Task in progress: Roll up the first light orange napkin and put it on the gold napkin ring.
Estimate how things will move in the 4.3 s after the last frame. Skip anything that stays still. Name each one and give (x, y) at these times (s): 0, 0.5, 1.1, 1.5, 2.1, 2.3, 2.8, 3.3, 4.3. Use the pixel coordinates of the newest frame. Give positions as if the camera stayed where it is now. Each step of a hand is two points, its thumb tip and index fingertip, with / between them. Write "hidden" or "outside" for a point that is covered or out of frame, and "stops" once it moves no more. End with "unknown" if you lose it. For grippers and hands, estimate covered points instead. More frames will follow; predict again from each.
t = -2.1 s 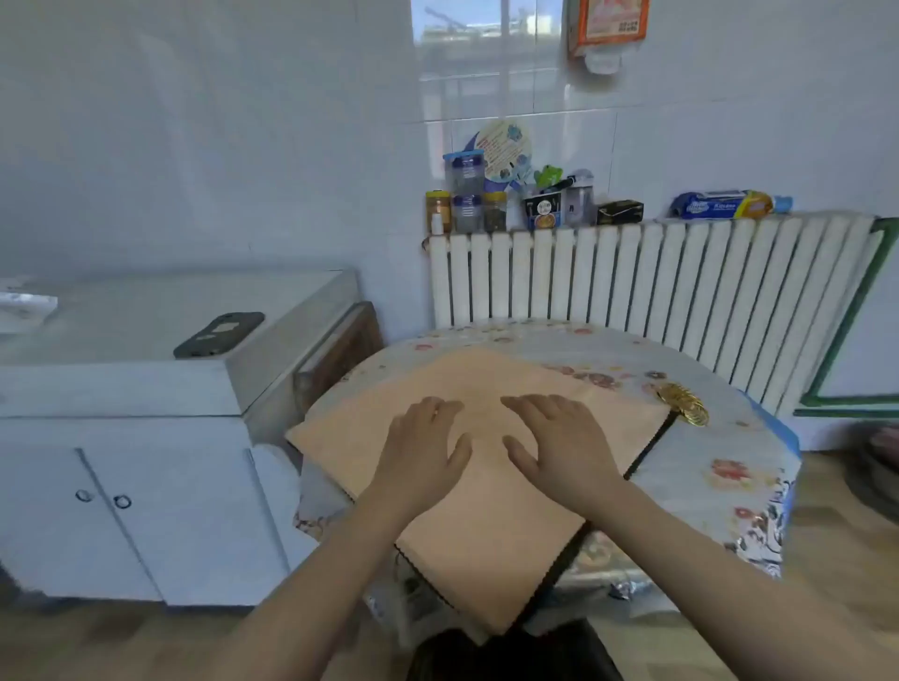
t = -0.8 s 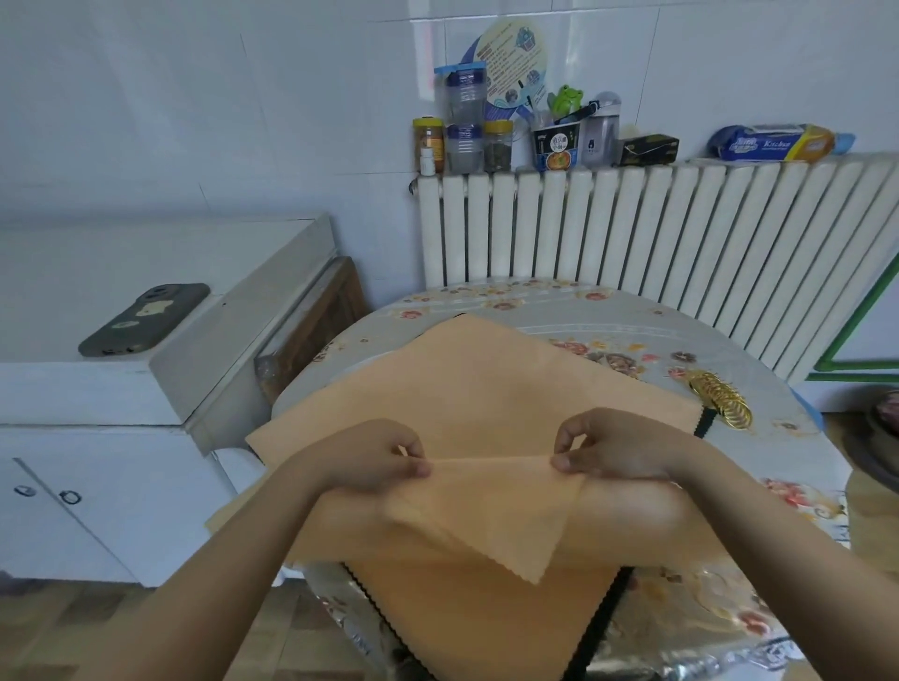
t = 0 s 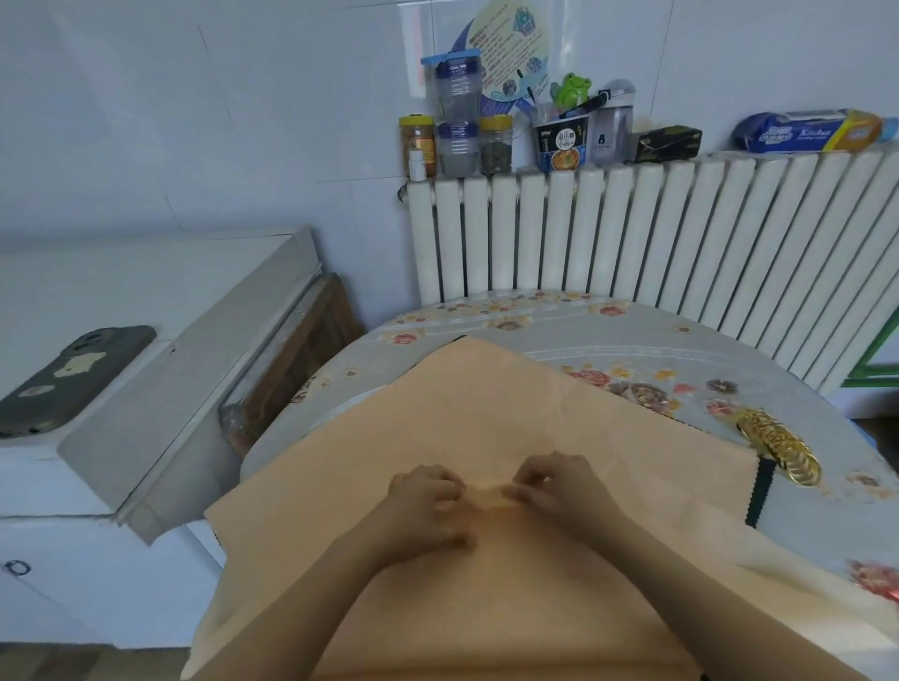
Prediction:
light orange napkin: (492, 583) (488, 509) (480, 490) (478, 489) (480, 504) (481, 503) (485, 507) (486, 521) (488, 537)
left hand: (478, 532)/(466, 514) (462, 412)/(453, 410) (457, 395)/(456, 393) (458, 394)/(458, 390) (456, 412)/(458, 415) (479, 419)/(462, 410) (465, 423)/(468, 426) (473, 441)/(468, 442) (449, 480)/(465, 475)
right hand: (495, 489)/(509, 493) (506, 404)/(513, 404) (497, 384)/(508, 400) (496, 390)/(497, 389) (504, 406)/(494, 412) (484, 411)/(493, 405) (501, 420)/(498, 420) (494, 433)/(509, 442) (516, 469)/(507, 464)

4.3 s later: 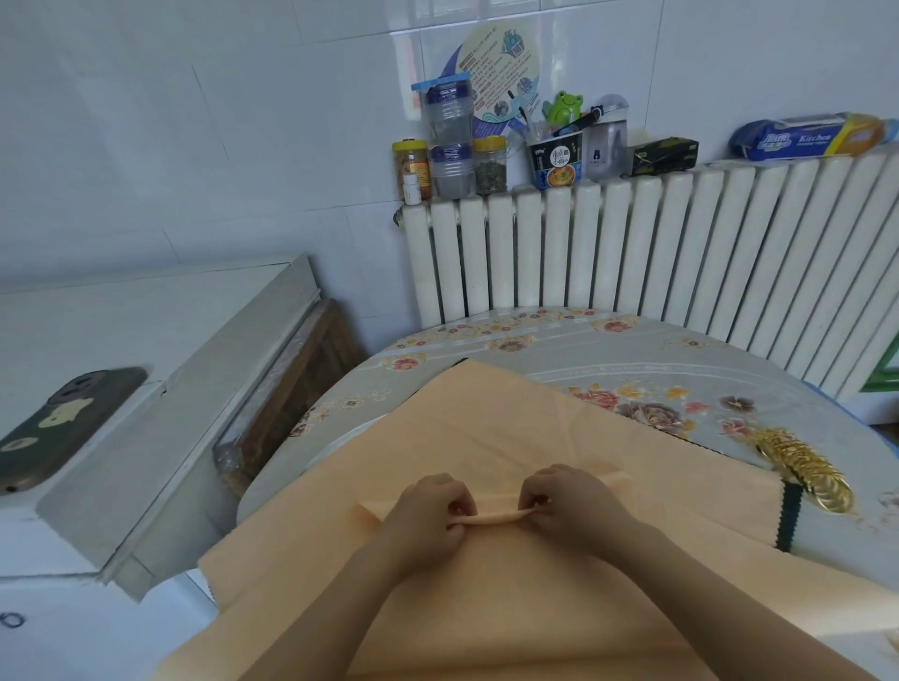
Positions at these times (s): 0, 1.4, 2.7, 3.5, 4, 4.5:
light orange napkin: (499, 583) (509, 594) (464, 607) (467, 609) (467, 629) (455, 644)
left hand: (454, 522)/(471, 514) (477, 555)/(471, 558) (426, 586)/(439, 548) (400, 602)/(387, 572) outside/(434, 673) outside/(432, 575)
right hand: (525, 506)/(516, 501) (528, 543)/(542, 543) (450, 608)/(453, 584) (427, 624)/(420, 577) (432, 628)/(447, 622) (447, 629)/(456, 635)

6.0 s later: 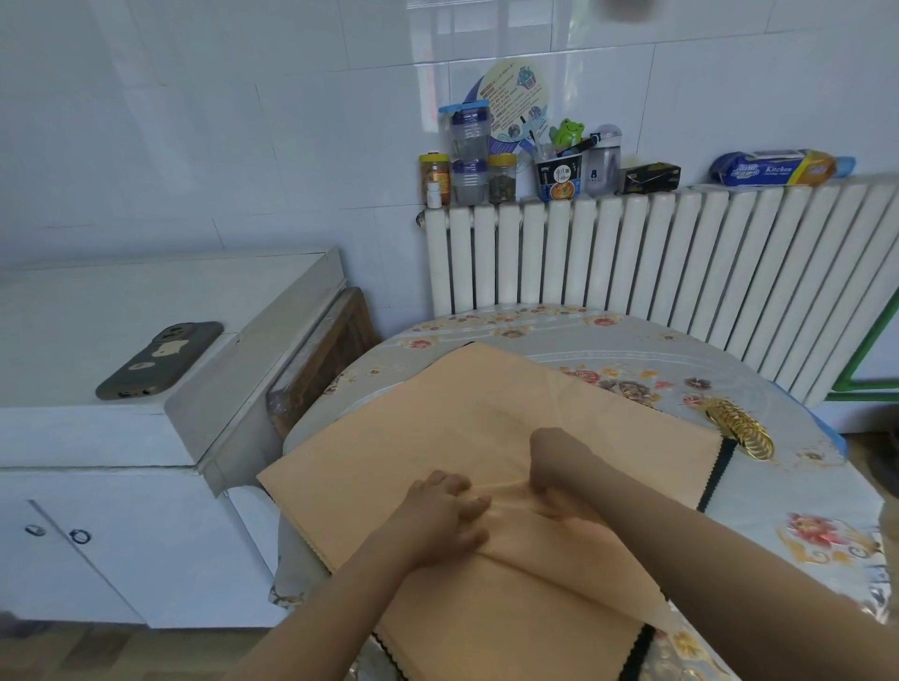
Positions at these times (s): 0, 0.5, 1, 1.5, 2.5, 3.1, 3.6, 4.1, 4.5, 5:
light orange napkin: (517, 527) (493, 541) (480, 526) (494, 509) (499, 495) (503, 490) (581, 466) (623, 450) (623, 451) (582, 445)
gold napkin ring: hidden hidden hidden hidden hidden hidden hidden hidden (758, 441) (734, 466)
left hand: (484, 525)/(489, 492) (486, 482)/(464, 507) (451, 522)/(483, 479) (488, 526)/(494, 481) (498, 506)/(497, 467) (491, 482)/(501, 469) (563, 459)/(566, 451) (601, 446)/(599, 437) (595, 446)/(597, 438) (539, 443)/(544, 433)
right hand: (536, 480)/(541, 460) (515, 493)/(513, 487) (503, 518)/(491, 503) (509, 526)/(495, 518) (507, 509)/(500, 489) (513, 482)/(501, 475) (617, 436)/(610, 439) (737, 441)/(779, 426) (744, 445)/(770, 438) (698, 476)/(717, 459)

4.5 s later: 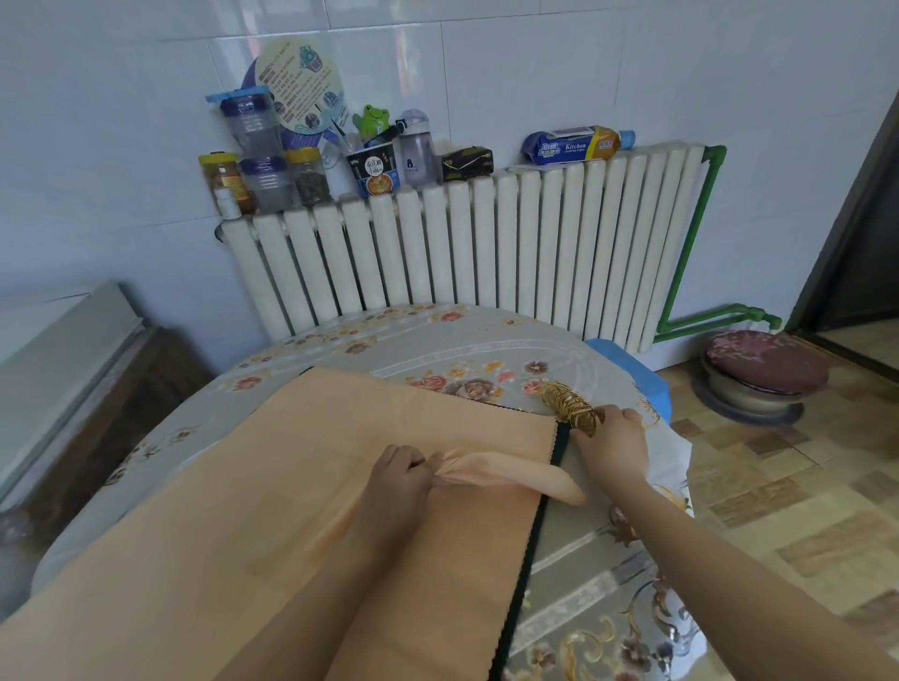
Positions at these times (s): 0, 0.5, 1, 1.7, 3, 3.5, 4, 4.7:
light orange napkin: (464, 469) (413, 481) (387, 525) (379, 554) (393, 588) (391, 600) (403, 604) (401, 604)
gold napkin ring: (587, 420) (555, 469) (485, 509) (414, 543) (420, 570) (421, 578) (422, 592) (373, 605)
left hand: (432, 474)/(437, 460) (360, 496)/(372, 477) (334, 534)/(354, 503) (358, 556)/(377, 530) (375, 598)/(405, 543) (397, 624)/(417, 592) (436, 630)/(428, 561) (375, 637)/(382, 579)
right hand: (575, 428)/(596, 414) (524, 490)/(542, 463) (473, 546)/(470, 499) (404, 583)/(421, 556) (426, 602)/(413, 544) (419, 622)/(412, 572) (425, 626)/(424, 565) (440, 601)/(432, 573)

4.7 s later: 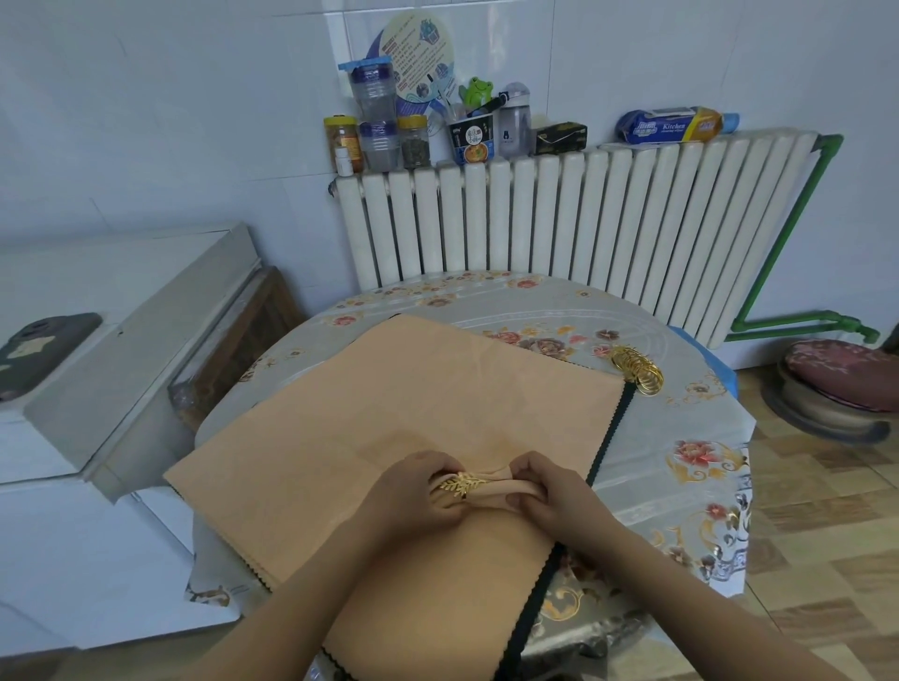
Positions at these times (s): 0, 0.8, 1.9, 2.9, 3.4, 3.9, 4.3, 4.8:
light orange napkin: (482, 490) (451, 496) (441, 500) (441, 535) (463, 530) (469, 539) (465, 524) (450, 488)
gold napkin ring: (461, 484) (456, 477) (444, 484) (444, 495) (465, 485) (464, 484) (461, 481) (447, 446)
left hand: (464, 503)/(466, 470) (437, 505)/(445, 491) (446, 500)/(424, 480) (444, 512)/(429, 524) (472, 488)/(477, 449) (468, 485)/(474, 451) (409, 459)/(409, 454) (402, 439)/(401, 439)
right hand: (513, 495)/(508, 472) (447, 491)/(448, 457) (440, 499)/(436, 466) (448, 512)/(443, 468) (504, 507)/(519, 465) (494, 544)/(475, 513) (491, 454)/(498, 444) (484, 429)/(492, 452)

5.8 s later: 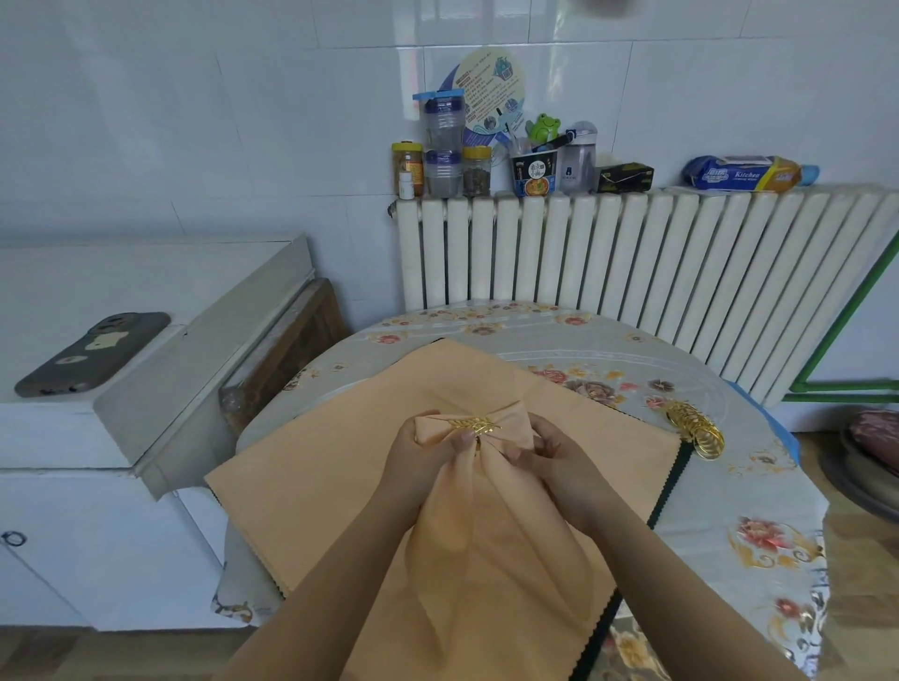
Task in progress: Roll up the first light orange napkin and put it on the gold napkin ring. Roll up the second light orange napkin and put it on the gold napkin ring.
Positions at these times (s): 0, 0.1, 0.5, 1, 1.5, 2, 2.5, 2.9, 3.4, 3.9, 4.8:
light orange napkin: (480, 470) (480, 472) (480, 439) (483, 342) (457, 293) (454, 299) (454, 308) stops
gold napkin ring: (475, 425) (476, 427) (480, 401) (485, 320) (457, 283) (454, 290) stops
light orange napkin: (435, 400) (435, 400) (435, 400) (435, 400) (435, 400) (435, 400) (435, 400) (435, 400) (435, 400) (450, 530) (450, 548)
left hand: (477, 431)/(445, 412) (475, 434)/(443, 410) (442, 407)/(434, 401) (457, 336)/(456, 319) (442, 300)/(440, 282) (435, 308)/(428, 290) (445, 365)/(443, 348) (443, 521)/(435, 484) (434, 635)/(433, 561) (441, 648)/(429, 598) (404, 528)/(388, 545)
right hand: (500, 445)/(494, 422) (513, 426)/(495, 425) (524, 390)/(515, 390) (518, 322)/(512, 320) (468, 294)/(476, 281) (468, 319)/(468, 299) (471, 363)/(459, 340) (482, 505)/(473, 469) (491, 671)/(489, 613) (490, 610)/(498, 600) (512, 527)/(523, 542)

